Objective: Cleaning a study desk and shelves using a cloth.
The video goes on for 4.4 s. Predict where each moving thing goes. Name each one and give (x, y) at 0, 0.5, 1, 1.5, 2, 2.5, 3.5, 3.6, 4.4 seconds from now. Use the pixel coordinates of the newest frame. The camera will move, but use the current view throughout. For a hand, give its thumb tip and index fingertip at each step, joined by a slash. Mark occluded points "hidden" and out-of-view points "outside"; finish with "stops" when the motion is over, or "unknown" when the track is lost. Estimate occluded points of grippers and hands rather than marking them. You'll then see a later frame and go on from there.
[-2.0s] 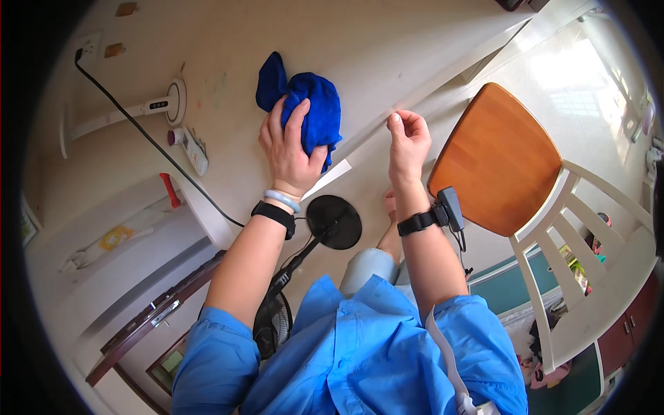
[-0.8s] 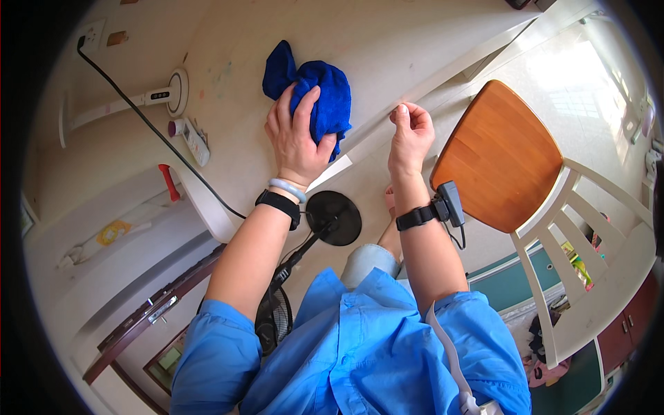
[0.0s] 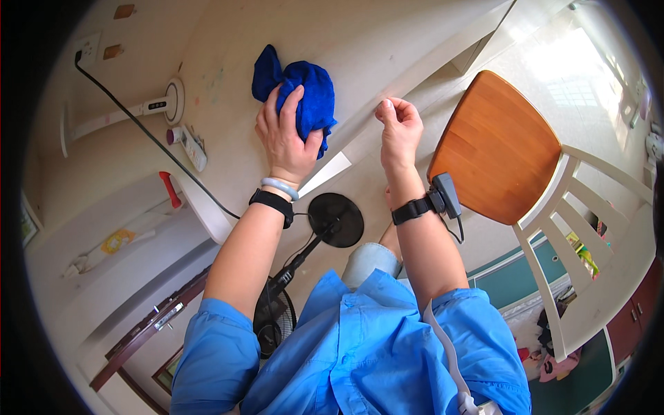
right hand: (386, 100)/(386, 100) (384, 99)/(384, 100) (383, 99)/(383, 100) (379, 104)/(378, 105) (382, 103)/(381, 105) (382, 103)/(380, 105) (372, 189)/(370, 182) (354, 200)/(353, 192) (384, 99)/(384, 101)

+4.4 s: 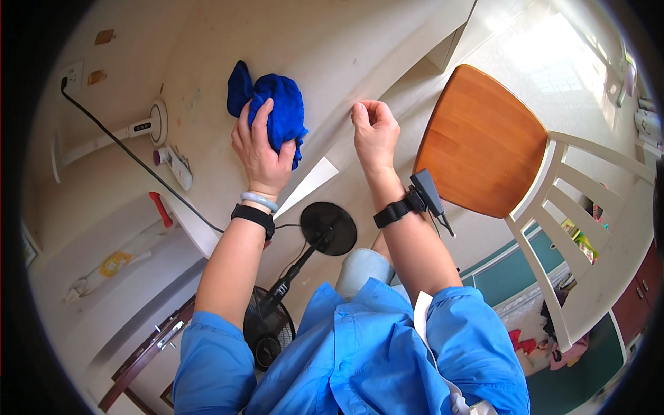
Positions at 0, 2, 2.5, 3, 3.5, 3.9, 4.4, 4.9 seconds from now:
blue cloth: (274, 108) hidden (276, 108) (271, 109) (335, 132) (330, 143) (285, 232) (382, 166)
right hand: (358, 104)/(358, 106) (359, 103)/(361, 103) (368, 124)/(363, 120) (362, 249)/(374, 237) (459, 248)/(463, 242) (458, 264)/(459, 260) (457, 244)/(453, 250) (391, 160)/(386, 139)

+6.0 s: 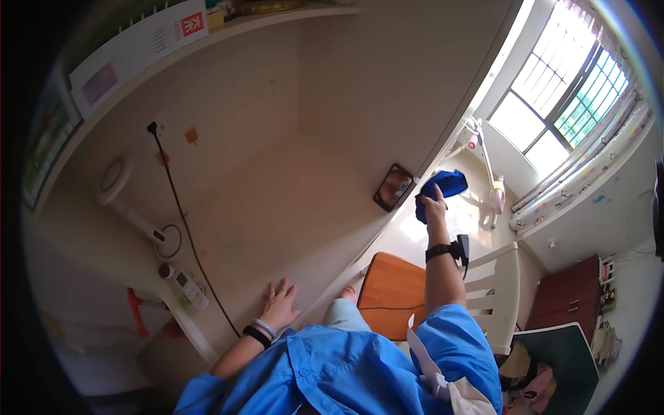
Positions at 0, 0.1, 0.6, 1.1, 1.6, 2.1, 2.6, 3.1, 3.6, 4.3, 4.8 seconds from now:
blue cloth: (440, 191) (427, 184) (429, 188) (421, 192) (412, 197) (455, 163) (447, 145) outside outside (348, 5) (371, 11)
left hand: (296, 314)/(291, 288) (295, 315)/(290, 290) (295, 312)/(289, 294) (307, 299)/(296, 288) (299, 303)/(296, 285) (300, 299)/(297, 281) (295, 283)/(291, 272) (290, 276)/(274, 257) (296, 277)/(278, 257) stops
right hand: (417, 197)/(425, 185) (409, 195)/(415, 176) (432, 169)/(431, 158) (441, 163)/(434, 153) (418, 198)/(408, 180) (469, 147)/(474, 137) (423, 152)/(433, 133) outside outside (345, 9)/(337, 9) (382, 18)/(377, 17)

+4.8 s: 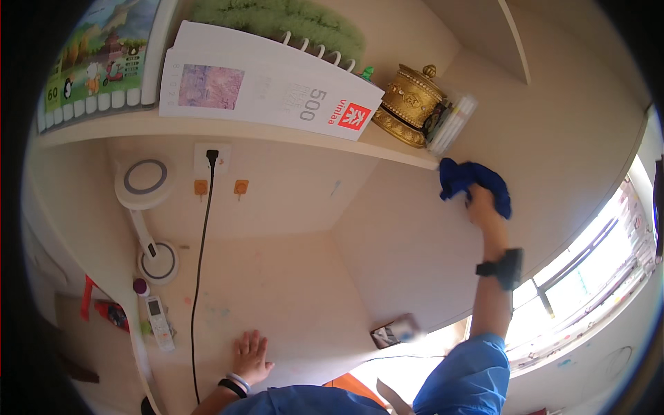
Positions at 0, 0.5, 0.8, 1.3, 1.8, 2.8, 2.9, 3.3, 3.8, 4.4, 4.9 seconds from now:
blue cloth: (475, 184) (465, 134) (461, 140) (356, 302) (325, 331) (318, 330) (316, 342) (311, 406) outside outside outside
small clear box of markers: (449, 122) (449, 122) (449, 122) (449, 122) (446, 118) (444, 138) hidden hidden hidden hidden hidden
right hand: (476, 189)/(471, 184) (446, 152)/(448, 153) (448, 148)/(446, 150) (395, 264)/(388, 253) (445, 140)/(460, 138) (294, 347)/(303, 326) (295, 360)/(302, 340) outside/(316, 410) outside outside outside

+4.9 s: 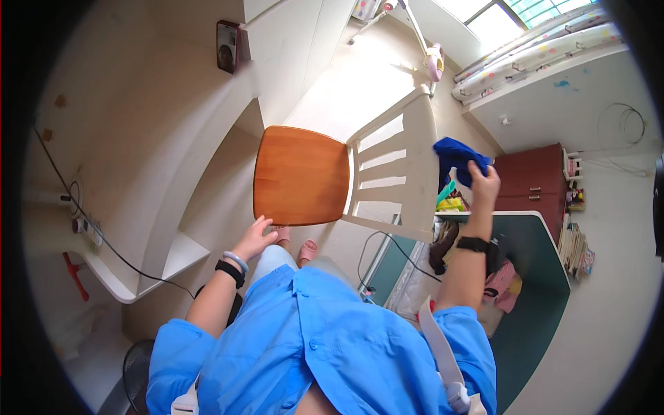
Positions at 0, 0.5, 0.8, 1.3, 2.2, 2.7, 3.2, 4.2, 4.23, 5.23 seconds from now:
blue cloth: (459, 162) (429, 217) (439, 214) (423, 205) (420, 230) (424, 232) (474, 220) (429, 211) (429, 209) (406, 113)
left hand: (276, 234)/(270, 220) (314, 216)/(312, 205) (378, 221)/(385, 209) (424, 212)/(419, 197) (403, 229)/(401, 220) (396, 225)/(398, 217) (400, 232)/(405, 225) (402, 240)/(399, 222) (402, 238)/(399, 223) (387, 252)/(388, 244)
right hand: (469, 162)/(470, 167) (423, 229)/(430, 223) (437, 220)/(441, 213) (435, 222)/(436, 192) (429, 231)/(430, 219) (436, 235)/(432, 227) (499, 214)/(493, 214) (410, 236)/(408, 234) (409, 236)/(408, 235) (425, 106)/(424, 97)

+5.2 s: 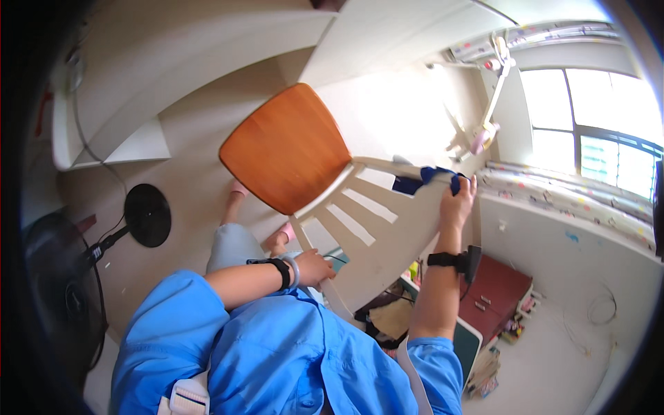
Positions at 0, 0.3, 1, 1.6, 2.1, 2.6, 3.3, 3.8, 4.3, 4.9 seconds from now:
blue cloth: (431, 179) (469, 178) (425, 203) (376, 215) (321, 121) (352, 96) (393, 33) (384, 27) (453, 23) (271, 62)
white chair with wooden seat: (330, 193) (325, 199) (288, 194) (259, 185) (221, 146) (218, 144) (223, 141) stops
left hand: (319, 286)/(325, 279) (318, 281)/(327, 272) (254, 266)/(263, 253) (214, 262)/(220, 249) (157, 223)/(147, 206) (142, 217)/(131, 197) (160, 177)/(155, 174) (158, 183)/(155, 183) (162, 180)/(160, 182) (172, 170)/(169, 170)
right hand: (452, 186)/(458, 177) (462, 172)/(469, 172) (423, 196)/(431, 190) (400, 177)/(410, 171) (331, 89)/(346, 84) (385, 65)/(384, 69) (452, 7)/(457, 7) (420, 5)/(426, 2) (459, 8)/(461, 4) (308, 39)/(309, 24)

